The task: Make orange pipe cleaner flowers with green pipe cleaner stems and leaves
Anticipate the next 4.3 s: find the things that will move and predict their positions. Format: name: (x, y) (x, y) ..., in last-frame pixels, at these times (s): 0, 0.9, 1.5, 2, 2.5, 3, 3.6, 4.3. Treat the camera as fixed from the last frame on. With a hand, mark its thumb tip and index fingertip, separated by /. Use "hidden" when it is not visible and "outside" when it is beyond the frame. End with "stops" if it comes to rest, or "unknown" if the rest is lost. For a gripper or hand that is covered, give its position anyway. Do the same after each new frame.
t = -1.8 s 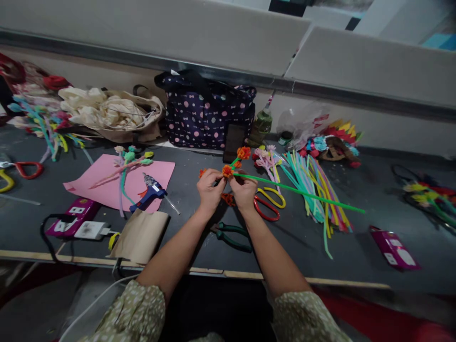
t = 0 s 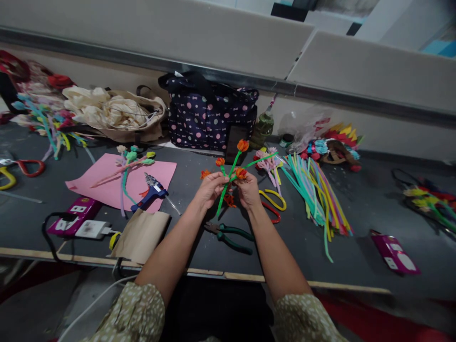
long green pipe cleaner: (258, 161) (263, 157) (269, 157) (273, 158) (265, 159) (264, 158) (264, 156) (259, 159)

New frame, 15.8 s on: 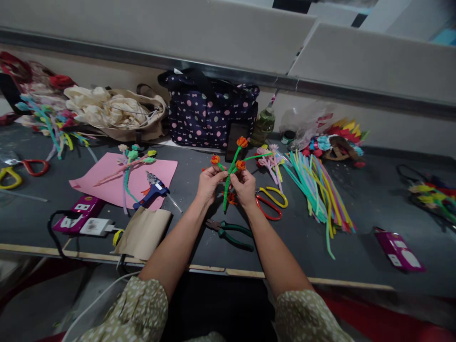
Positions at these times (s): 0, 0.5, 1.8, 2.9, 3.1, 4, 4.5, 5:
long green pipe cleaner: (254, 157) (254, 156) (263, 154) (268, 142) (272, 143) (271, 142) (267, 143) (292, 157)
right hand: (230, 175)/(233, 177) (232, 176)/(232, 176) (239, 169)/(239, 172) (233, 173)/(232, 170) (231, 174)/(231, 172) (232, 173)/(232, 167) (238, 170)/(238, 163) (248, 167)/(242, 166)

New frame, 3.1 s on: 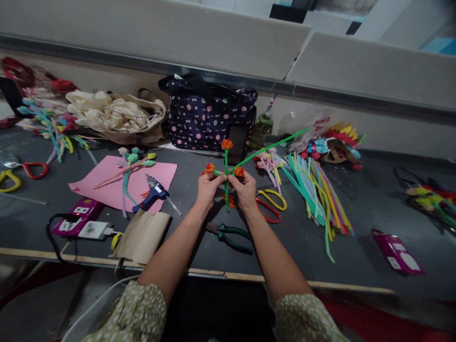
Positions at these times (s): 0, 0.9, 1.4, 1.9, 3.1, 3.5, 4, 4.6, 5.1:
long green pipe cleaner: (271, 146) (270, 146) (266, 146) (290, 160) (298, 162) (295, 200) (298, 196) (297, 203) (293, 180)
right hand: (230, 177)/(230, 175) (231, 176)/(231, 170) (237, 173)/(237, 166) (247, 170)/(241, 169) (237, 175)/(237, 167) (232, 177)/(230, 172) (230, 177)/(228, 177) stops

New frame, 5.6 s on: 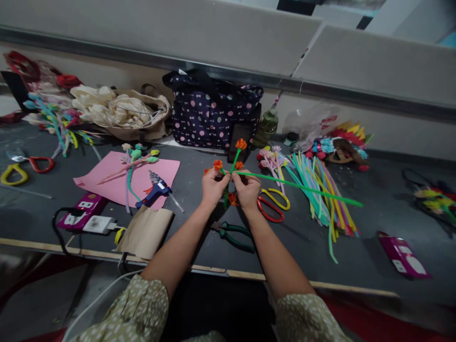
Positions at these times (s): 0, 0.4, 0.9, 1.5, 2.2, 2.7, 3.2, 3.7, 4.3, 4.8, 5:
long green pipe cleaner: (299, 186) (297, 193) (285, 171) (290, 176) (288, 170) (281, 173) (278, 171) (276, 164) (277, 164) (281, 171) (287, 172)

